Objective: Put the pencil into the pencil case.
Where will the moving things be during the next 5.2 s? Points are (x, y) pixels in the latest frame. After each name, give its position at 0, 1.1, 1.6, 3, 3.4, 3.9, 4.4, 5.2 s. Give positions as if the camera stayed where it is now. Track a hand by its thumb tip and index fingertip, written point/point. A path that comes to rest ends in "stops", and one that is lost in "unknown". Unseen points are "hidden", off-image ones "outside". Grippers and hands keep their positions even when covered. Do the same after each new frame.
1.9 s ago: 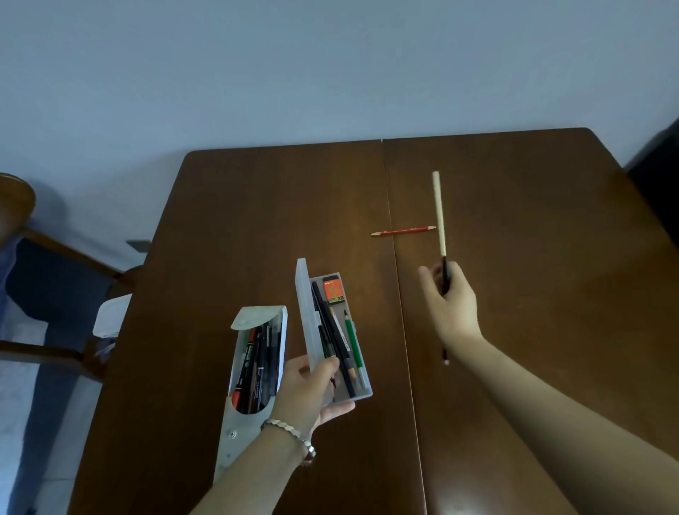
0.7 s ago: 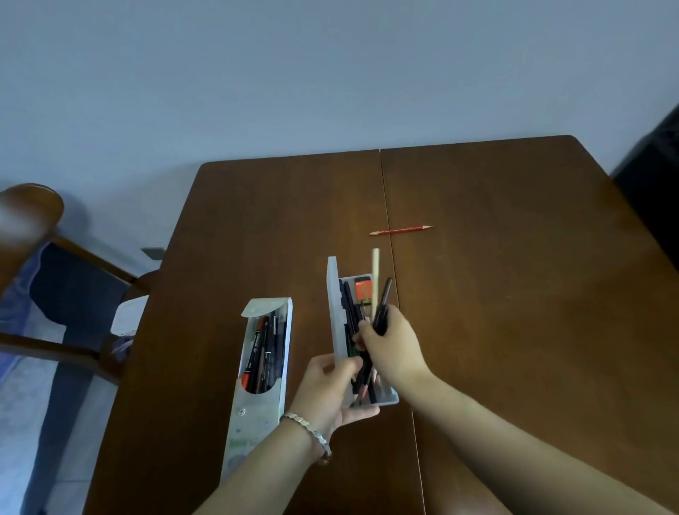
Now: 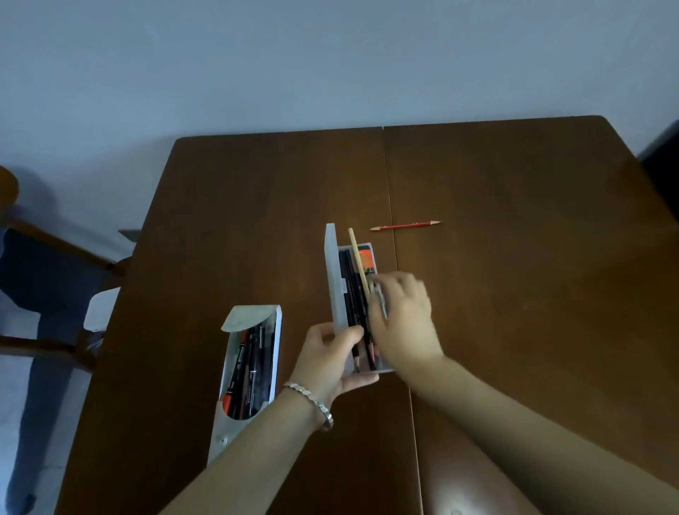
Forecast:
translucent plastic pencil case: (355, 305) (365, 395) (368, 437) (367, 457) stops
light wooden pencil: (362, 275) (370, 367) (370, 367) (372, 400) (362, 446) (351, 472) stops
red pencil: (405, 225) (384, 411) (392, 505) outside stops
left hand: (364, 327)/(357, 324) (364, 436)/(355, 416) (366, 492)/(357, 459) (364, 513)/(358, 477) (367, 504)/(353, 478) stops
right hand: (374, 290)/(372, 267) (381, 406)/(382, 391) (381, 457)/(394, 448) (377, 418)/(380, 416) (354, 465)/(355, 460) (375, 412)/(380, 420) (365, 414)/(378, 431) (389, 511)/(374, 497)

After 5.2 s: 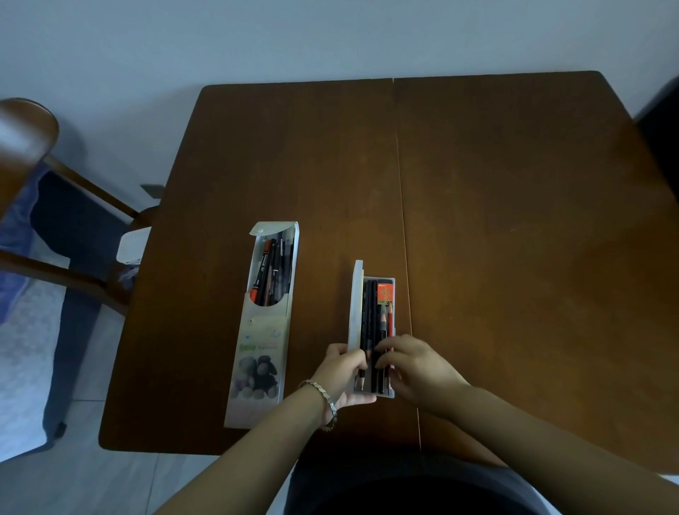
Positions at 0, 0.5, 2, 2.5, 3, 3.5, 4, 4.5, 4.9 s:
translucent plastic pencil case: (372, 334) (372, 336) (369, 336) (369, 335) (370, 335) (370, 336) (378, 335) (420, 343) (425, 344)
short black pencil with clear cap: hidden hidden hidden hidden (388, 353) (465, 399) (465, 399) (485, 376) (501, 358)
long black pencil: hidden hidden (375, 349) (379, 340) (376, 321) (376, 330) stops
left hand: (368, 365)/(362, 351) (367, 369)/(362, 349) (360, 368)/(360, 353) (360, 367)/(360, 353) (361, 370)/(362, 354) (361, 366)/(361, 360) (374, 373)/(367, 353) (415, 378)/(413, 363) (417, 381)/(424, 371)
right hand: (388, 375)/(376, 365) (378, 314)/(381, 322) (369, 316)/(372, 322) (375, 301)/(386, 308) (387, 291)/(388, 293) (383, 348)/(371, 339) (454, 343)/(451, 330) (507, 458)/(495, 431) (495, 361)/(466, 354)

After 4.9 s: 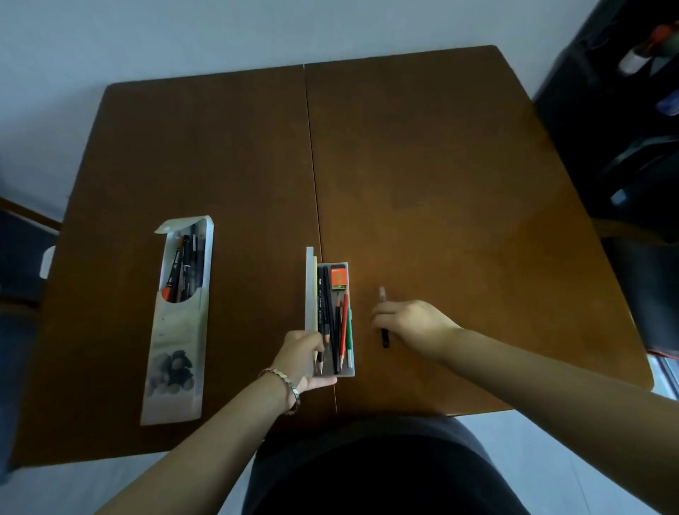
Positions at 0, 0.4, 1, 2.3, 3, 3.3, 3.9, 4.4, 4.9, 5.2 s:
translucent plastic pencil case: (331, 316) (321, 321) (318, 323) stops
short black pencil with clear cap: (384, 317) (328, 326) hidden hidden hidden hidden hidden hidden hidden hidden
green pencil with white end: hidden hidden hidden hidden hidden hidden hidden (307, 350) (317, 339) (315, 337)
left hand: (325, 352)/(331, 341) (313, 354)/(309, 338) (308, 355)/(304, 346) (305, 364)/(309, 350) (304, 366)/(306, 355) (304, 367)/(303, 352) (304, 367)/(303, 352) (301, 368)/(303, 353) (299, 365)/(291, 350) (293, 366)/(299, 352)
right hand: (394, 324)/(371, 321) (351, 353)/(322, 331) (321, 362)/(326, 337) (305, 302)/(313, 314) (330, 369)/(315, 344) (316, 320)/(310, 305) (317, 312)/(314, 314) (305, 331)/(306, 312) (316, 306)/(310, 301) (314, 309)/(313, 310)

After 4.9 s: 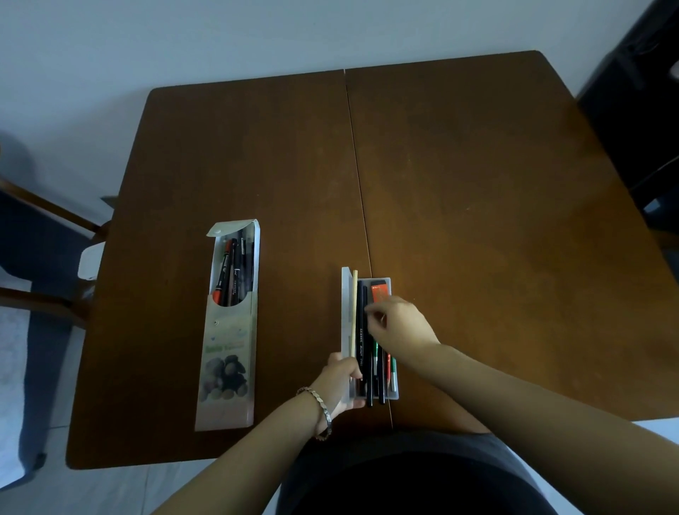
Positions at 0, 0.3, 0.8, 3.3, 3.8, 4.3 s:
light wooden pencil: (353, 322) (353, 322) (353, 322) hidden (397, 264) (359, 342)
left hand: (353, 374)/(340, 358) (350, 375)/(350, 361) (352, 383)/(357, 374) unknown
right hand: (372, 314)/(363, 309) (365, 316)/(366, 318) (369, 296)/(364, 291) unknown

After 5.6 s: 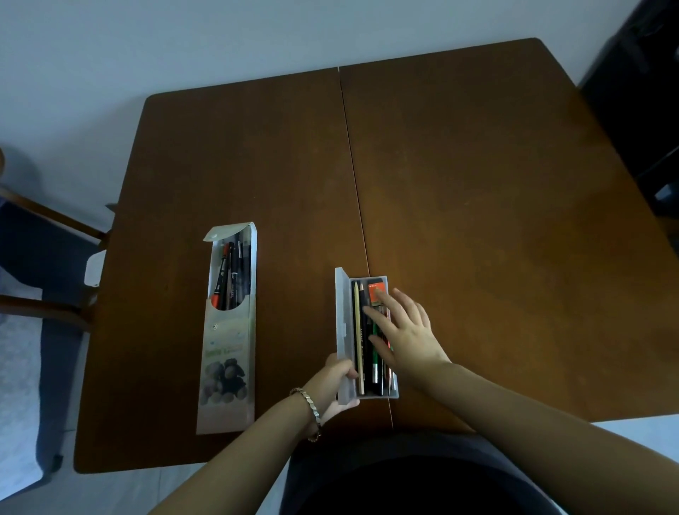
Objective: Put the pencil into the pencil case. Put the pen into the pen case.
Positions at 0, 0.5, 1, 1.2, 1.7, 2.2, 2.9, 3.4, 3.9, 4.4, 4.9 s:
translucent plastic pencil case: hidden hidden (367, 336) (368, 336) (366, 336) (367, 336) (366, 336) (372, 336) (360, 311) (303, 256) (284, 247)
right hand: (368, 339)/(367, 313) (368, 344)/(365, 331) (359, 295)/(358, 299) (356, 298)/(359, 298) (359, 271)/(364, 282) (380, 334)/(366, 321) (352, 364)/(362, 337) (399, 330)/(395, 330) (371, 313)/(372, 324) (371, 294)/(365, 302) (367, 279)/(357, 283)

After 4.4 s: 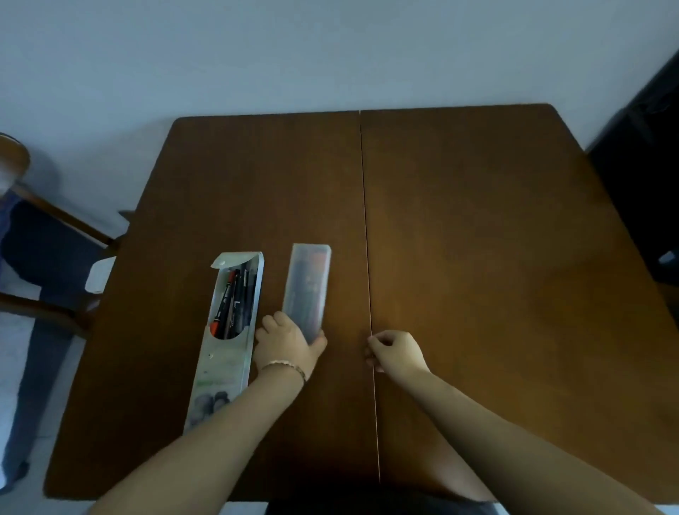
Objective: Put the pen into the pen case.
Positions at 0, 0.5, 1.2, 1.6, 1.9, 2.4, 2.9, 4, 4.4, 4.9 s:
translucent plastic pencil case: (307, 291) (289, 280) stops
long printed pen case with flap: (224, 354) (229, 355) (280, 369) (329, 396) (324, 400) stops
black marker with orange ends: (223, 304) (223, 304) (223, 304) (223, 304) (223, 304) (223, 304) (374, 380) (366, 372) (360, 375) (365, 374)
left hand: (323, 330)/(281, 319) (298, 293)/(252, 271) (312, 386)/(292, 339) (347, 419)/(340, 355) (346, 419)/(346, 362) (349, 394)/(345, 372) (357, 401)/(349, 378) (359, 394)/(359, 376) (357, 392)/(357, 375) (349, 398)/(357, 378)
right hand: (371, 337)/(364, 345) (368, 323)/(358, 326) (353, 381)/(333, 372) (438, 374)/(429, 362) (399, 412)/(396, 381) (411, 408)/(401, 389) (406, 416)/(403, 386) (380, 389)/(374, 378) (375, 361)/(374, 350) (411, 360)/(401, 354)

